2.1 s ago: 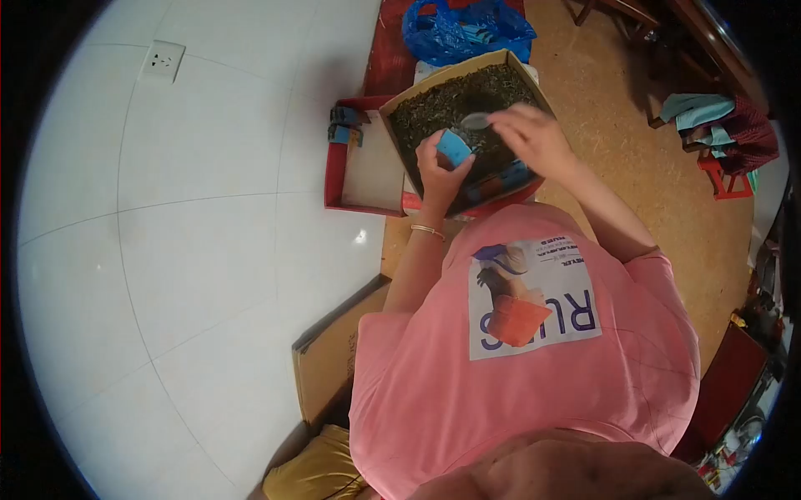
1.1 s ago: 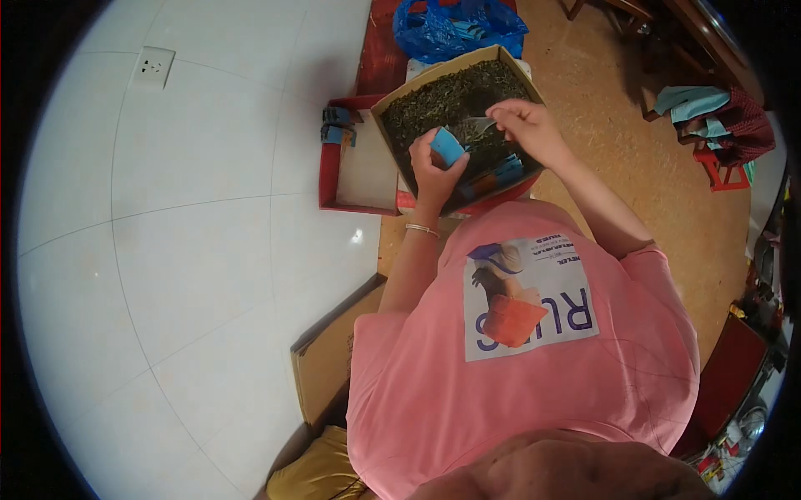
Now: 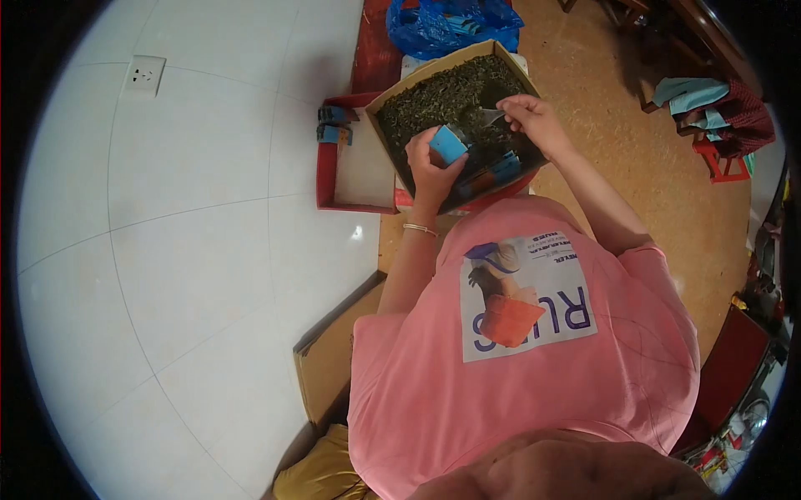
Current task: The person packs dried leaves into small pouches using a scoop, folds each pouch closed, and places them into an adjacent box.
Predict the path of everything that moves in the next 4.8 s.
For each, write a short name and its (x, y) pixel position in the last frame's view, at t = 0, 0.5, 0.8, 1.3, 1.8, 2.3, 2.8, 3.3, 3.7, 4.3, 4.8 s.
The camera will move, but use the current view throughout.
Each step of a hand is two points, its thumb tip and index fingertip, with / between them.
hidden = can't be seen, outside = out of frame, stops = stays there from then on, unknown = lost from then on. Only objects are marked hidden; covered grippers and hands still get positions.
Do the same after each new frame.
clear plastic scoop: (491, 116) (456, 137) (452, 134) (488, 124) (454, 141) (451, 125) (460, 129) (468, 132) (474, 134) hidden hidden
blue and orange pouch: (448, 146) (446, 149) (442, 150) (431, 151) (442, 151) (432, 150) (446, 145) (454, 125) (460, 133) stops
left hand: (463, 155)/(439, 129) (465, 157)/(441, 128) (463, 155)/(438, 127) (460, 155)/(427, 127) (464, 155)/(439, 127) (453, 149)/(424, 122) (469, 142)/(435, 111) (463, 161)/(413, 124) (412, 145)/(421, 139) (321, 360)/(340, 347) (482, 172)/(481, 142)
right hand: (504, 104)/(497, 107) (481, 156)/(466, 146) (480, 148)/(465, 140) (503, 118)/(499, 113) (475, 156)/(465, 146) (475, 142)/(467, 129) (463, 151)/(464, 142) (480, 135)/(477, 125) (484, 138)/(482, 132) (486, 137)/(485, 129) (487, 147)/(486, 138)

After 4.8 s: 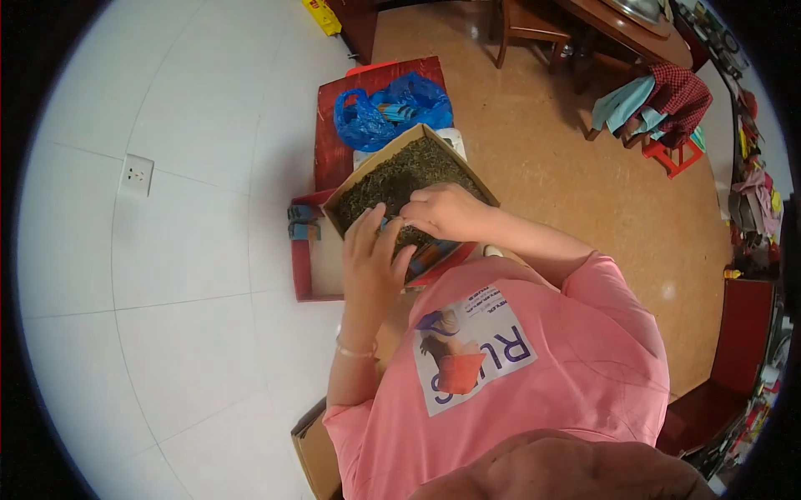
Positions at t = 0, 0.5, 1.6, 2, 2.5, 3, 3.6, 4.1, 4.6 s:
clear plastic scoop: hidden (416, 234) hidden hidden hidden hidden (435, 208) (462, 210) (455, 211)
blue and orange pouch: (388, 224) (402, 232) (407, 228) (394, 233) (395, 234) (342, 234) (307, 276) (300, 247) (295, 244)
left hand: (406, 248)/(399, 224) (400, 240)/(395, 235) (386, 245)/(380, 240) (376, 243)/(371, 242) (386, 241)/(379, 238) (325, 255)/(321, 252) (301, 283)/(299, 281) (294, 254)/(292, 252) (292, 251)/(287, 250)
right hand: (414, 225)/(410, 218) (424, 228)/(421, 224) (425, 234)/(418, 223) (411, 241)/(404, 230) (401, 234)/(398, 229) (409, 193)/(408, 204) (430, 167)/(425, 190) (463, 172)/(459, 190) (456, 172)/(454, 189)

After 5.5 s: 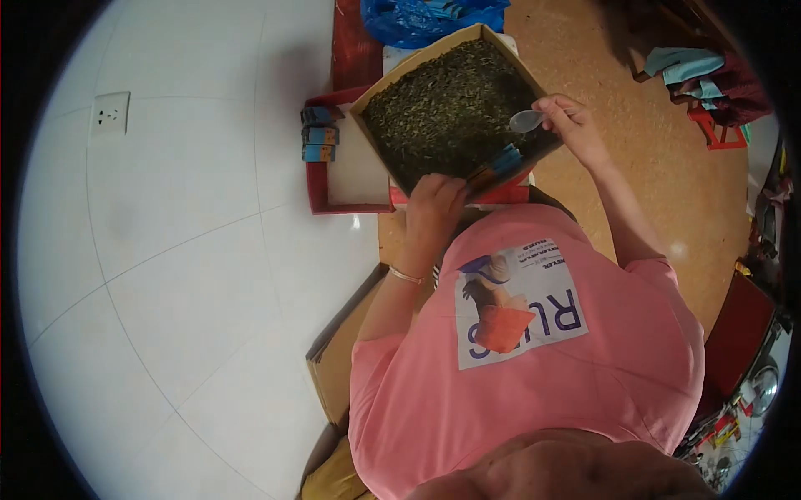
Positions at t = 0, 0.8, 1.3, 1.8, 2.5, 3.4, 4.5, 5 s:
clear plastic scoop: (527, 121) (528, 128) (522, 115) (506, 114) (481, 114) hidden (484, 100) (490, 109)
blue and orange pouch: (493, 169) (459, 150) (447, 161) (437, 156) (448, 141) (442, 147) stops
blue and orange pouch: hidden (471, 139) (484, 177) stops
left hand: (463, 191)/(460, 180) (434, 167)/(425, 159) (466, 173)/(435, 144) (459, 165)/(424, 141) (463, 161)/(435, 133) stops
right hand: (542, 102)/(533, 109) (543, 116)/(532, 117) (534, 109)/(531, 105) (499, 109)/(500, 106) (496, 95)/(491, 102) (497, 115)/(495, 110) (504, 103)/(498, 92) (499, 99)/(493, 104)

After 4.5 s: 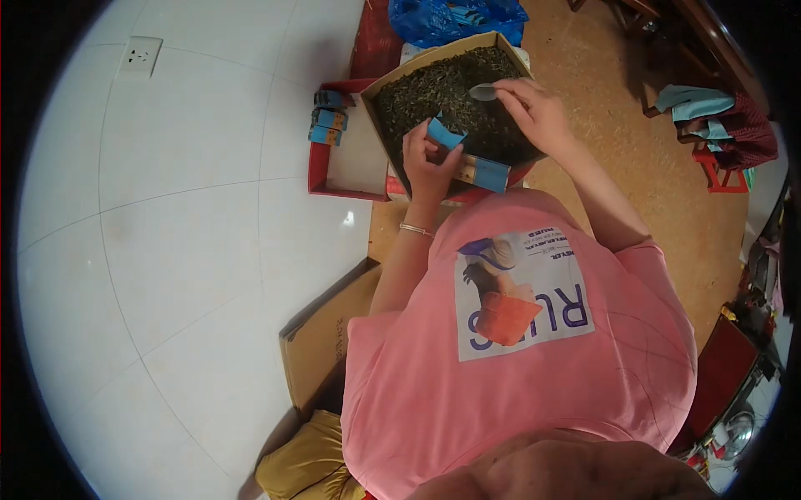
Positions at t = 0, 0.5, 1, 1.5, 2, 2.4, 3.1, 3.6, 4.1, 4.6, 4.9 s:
clear plastic scoop: (484, 92) (491, 107) (469, 106) (456, 123) (496, 92) (502, 101) hidden hidden hidden hidden hidden
blue and orange pouch: (444, 136) (445, 138) (446, 138) (445, 137) (430, 119) (437, 112) (450, 111) (454, 96) (429, 126) (404, 155) (316, 159)
left hand: (458, 150)/(431, 121) (460, 153)/(433, 123) (460, 153)/(435, 123) (461, 151)/(435, 122) (452, 131)/(417, 105) (455, 128)/(423, 101) (462, 132)/(431, 103) (376, 135)/(357, 125) (384, 141)/(380, 122) (378, 179)/(380, 169) (306, 171)/(301, 169)
right hand: (503, 97)/(499, 87) (501, 98)/(495, 103) (492, 112)/(487, 102) (479, 128)/(472, 115) (522, 94)/(514, 83) (526, 102)/(519, 92) (474, 118)/(466, 100) (477, 102)/(473, 89) (452, 134)/(437, 124) (417, 159)/(397, 152) (446, 112)/(430, 102)

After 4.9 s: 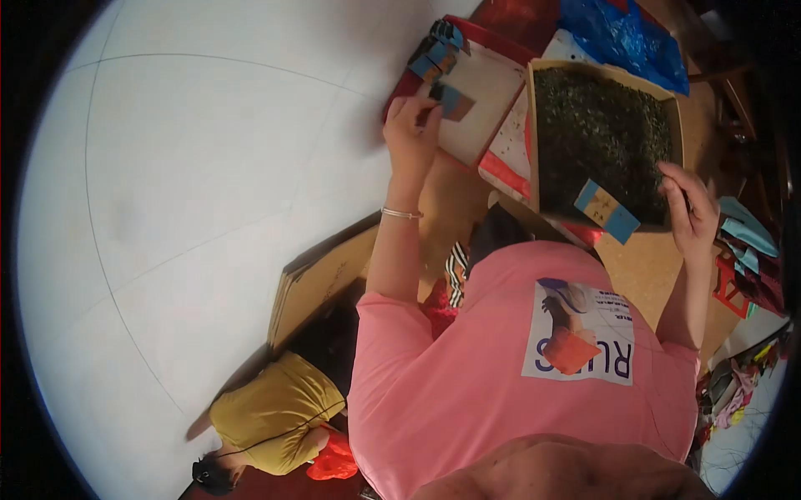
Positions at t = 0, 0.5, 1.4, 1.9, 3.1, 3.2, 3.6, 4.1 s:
clear plastic scoop: hidden hidden hidden hidden (694, 208) (694, 212) (655, 193) (679, 197)
blue and orange pouch: (451, 101) (419, 94) stops
blue and orange pouch: (607, 210) (607, 210) (607, 210) (607, 210) (616, 177) (616, 179) (613, 175) (603, 167)
left hand: (438, 111)/(433, 106) (409, 95)/(407, 93) (442, 131)/(435, 124) (521, 124)/(513, 111) (631, 205)/(638, 167) (631, 206)/(639, 168) (629, 203)/(633, 162) (624, 196)/(628, 159)
right hand: (668, 183)/(664, 165) (669, 190)/(667, 180) (693, 196)/(686, 187) (715, 186)/(709, 182) (726, 214)/(709, 211) (712, 220)/(707, 215) (675, 190)/(669, 190) (689, 198)/(690, 190)

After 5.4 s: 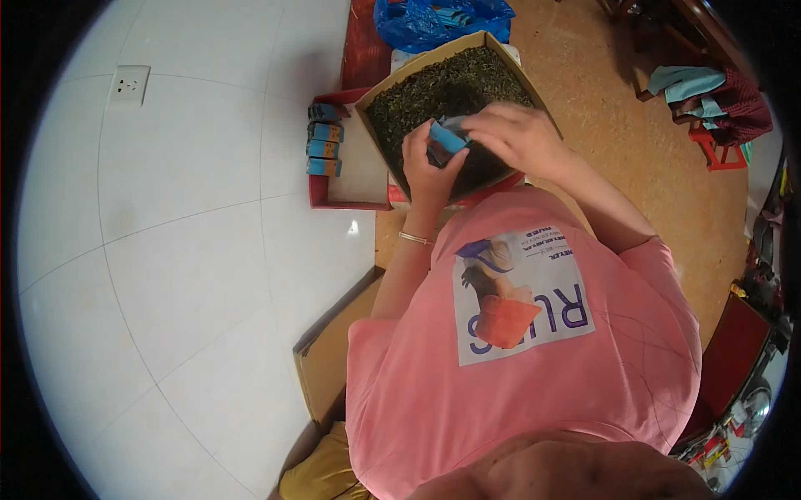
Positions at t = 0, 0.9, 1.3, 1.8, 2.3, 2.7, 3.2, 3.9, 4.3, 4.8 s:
clear plastic scoop: (456, 122) (486, 109) (469, 114) (464, 110) (482, 138) (487, 106) (453, 126) (487, 124) (452, 132) hidden
left hand: (464, 153)/(432, 123) (462, 155)/(435, 125) (462, 156)/(434, 125) (461, 156)/(431, 125) (461, 157)/(428, 127) (462, 157)/(431, 128) (462, 157)/(430, 126) (460, 159)/(428, 130) (462, 160)/(432, 131) (443, 157)/(442, 139)
right hand: (476, 140)/(471, 129) (505, 92)/(495, 100) (489, 104)/(481, 101) (492, 121)/(484, 108) (494, 125)/(491, 130) (503, 91)/(492, 97) (477, 140)/(469, 128) (500, 114)/(496, 117) (476, 145)/(469, 134) (472, 158)/(466, 148)

